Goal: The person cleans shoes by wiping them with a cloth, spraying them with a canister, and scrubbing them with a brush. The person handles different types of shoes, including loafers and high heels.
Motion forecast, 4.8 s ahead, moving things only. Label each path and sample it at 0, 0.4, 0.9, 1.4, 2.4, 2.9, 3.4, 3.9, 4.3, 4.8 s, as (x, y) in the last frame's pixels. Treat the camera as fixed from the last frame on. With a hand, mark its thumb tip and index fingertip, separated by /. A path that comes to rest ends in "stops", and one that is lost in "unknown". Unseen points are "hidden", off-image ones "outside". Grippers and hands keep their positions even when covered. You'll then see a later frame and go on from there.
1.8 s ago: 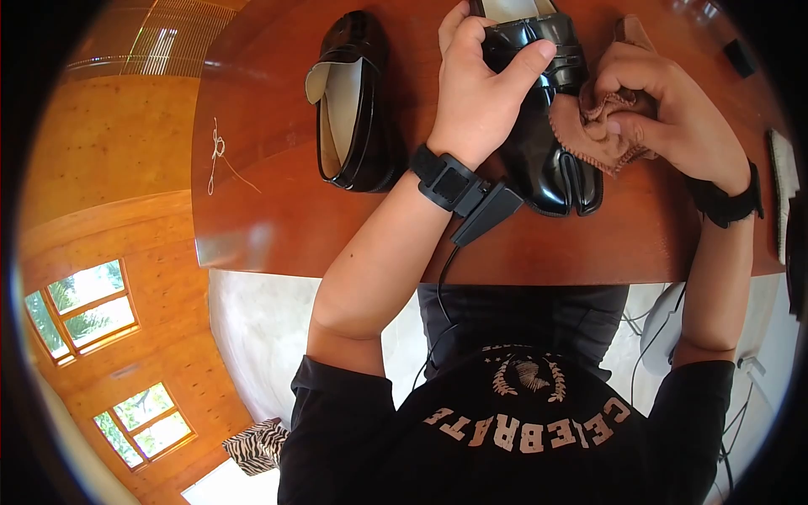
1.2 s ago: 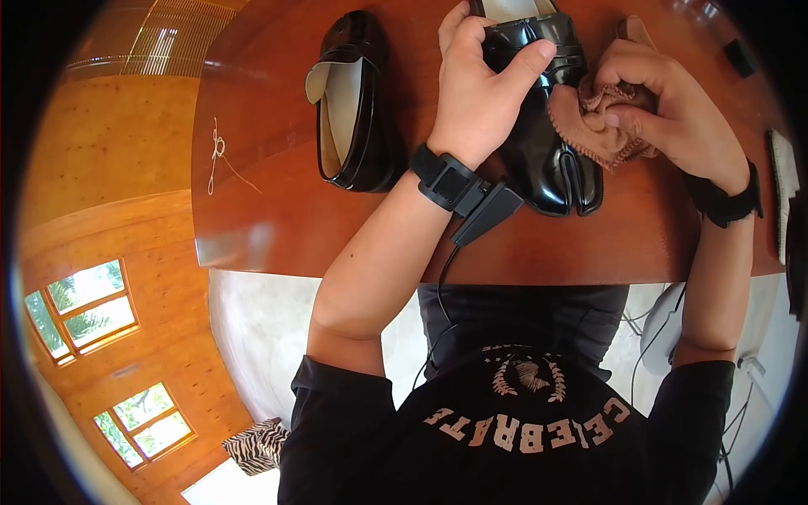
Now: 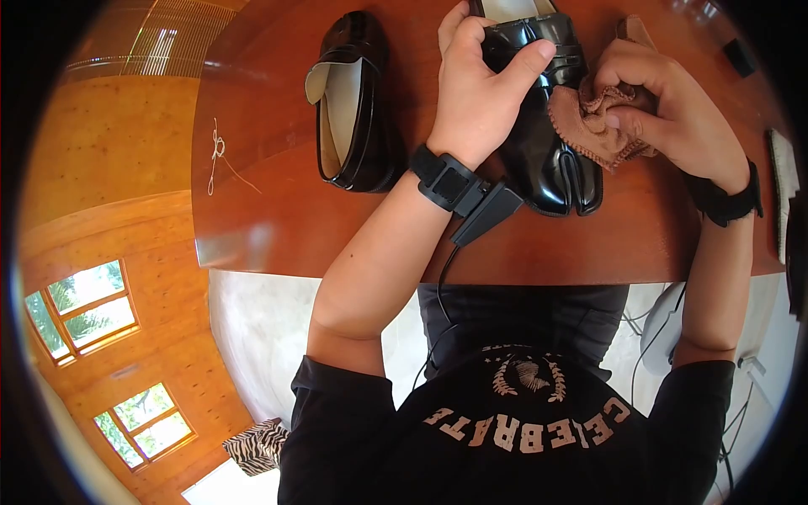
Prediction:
brown cleaning cloth: hidden (600, 118) (600, 117) (608, 149) (603, 110) (604, 129) (601, 115) (601, 111) (603, 130) (602, 115)

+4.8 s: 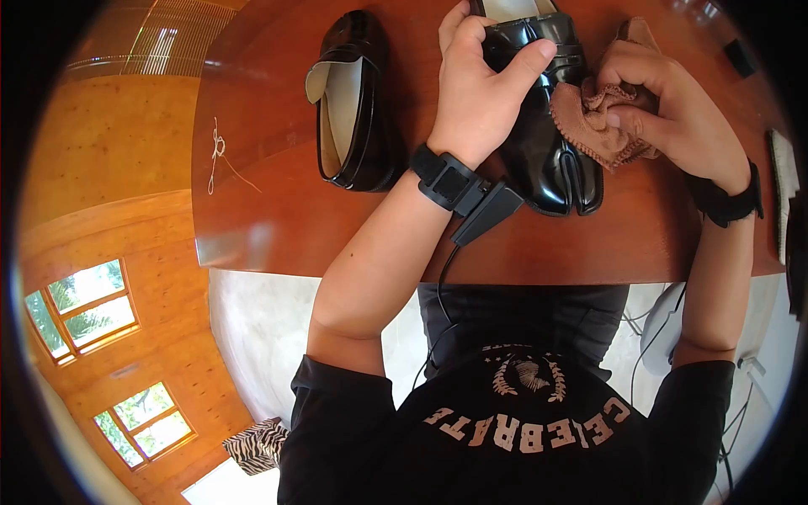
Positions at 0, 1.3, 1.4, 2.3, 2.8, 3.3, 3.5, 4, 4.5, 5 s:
brown cleaning cloth: (602, 115) (600, 109) (604, 117) (619, 79) (622, 76) (604, 82) (597, 101) (609, 159) (630, 110) (637, 104)
black split-toe loafer: (540, 105) (540, 104) (540, 103) (548, 100) (548, 100) (544, 100) (542, 103) (545, 102) (552, 103) (558, 102)
left hand: (545, 45)/(525, 38) (542, 44)/(525, 35) (542, 44)/(525, 34) (536, 38)/(517, 21) (538, 39)/(523, 25) (528, 43)/(517, 29) (533, 47)/(517, 30) (538, 52)/(512, 28) (534, 80)/(512, 25) (554, 94)/(519, 24)
right hand: (614, 122)/(611, 98) (610, 112)/(612, 89) (615, 121)/(614, 100) (635, 62)/(638, 50) (644, 59)/(645, 46) (620, 69)/(619, 48) (613, 102)/(603, 75) (625, 162)/(609, 146) (639, 94)/(622, 75) (639, 82)/(624, 64)

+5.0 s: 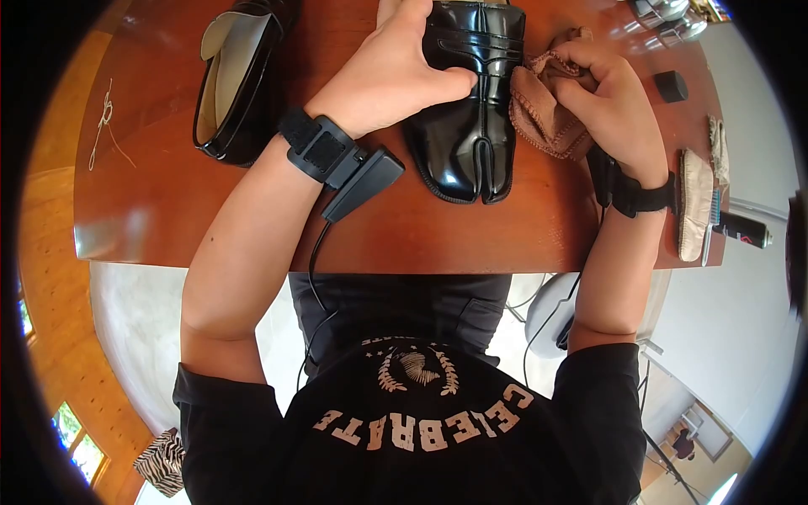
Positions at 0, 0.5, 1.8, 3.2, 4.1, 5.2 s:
left hand: (464, 80)/(449, 8) (457, 73)/(448, 5) (463, 72)/(451, 10) (464, 71)/(453, 10) (464, 71)/(453, 9) (448, 66)/(438, 9)
right hand: (558, 83)/(546, 65) (556, 85)/(543, 65) (536, 108)/(543, 73) (529, 126)/(545, 100) (528, 125)/(540, 99) (535, 108)/(547, 84)

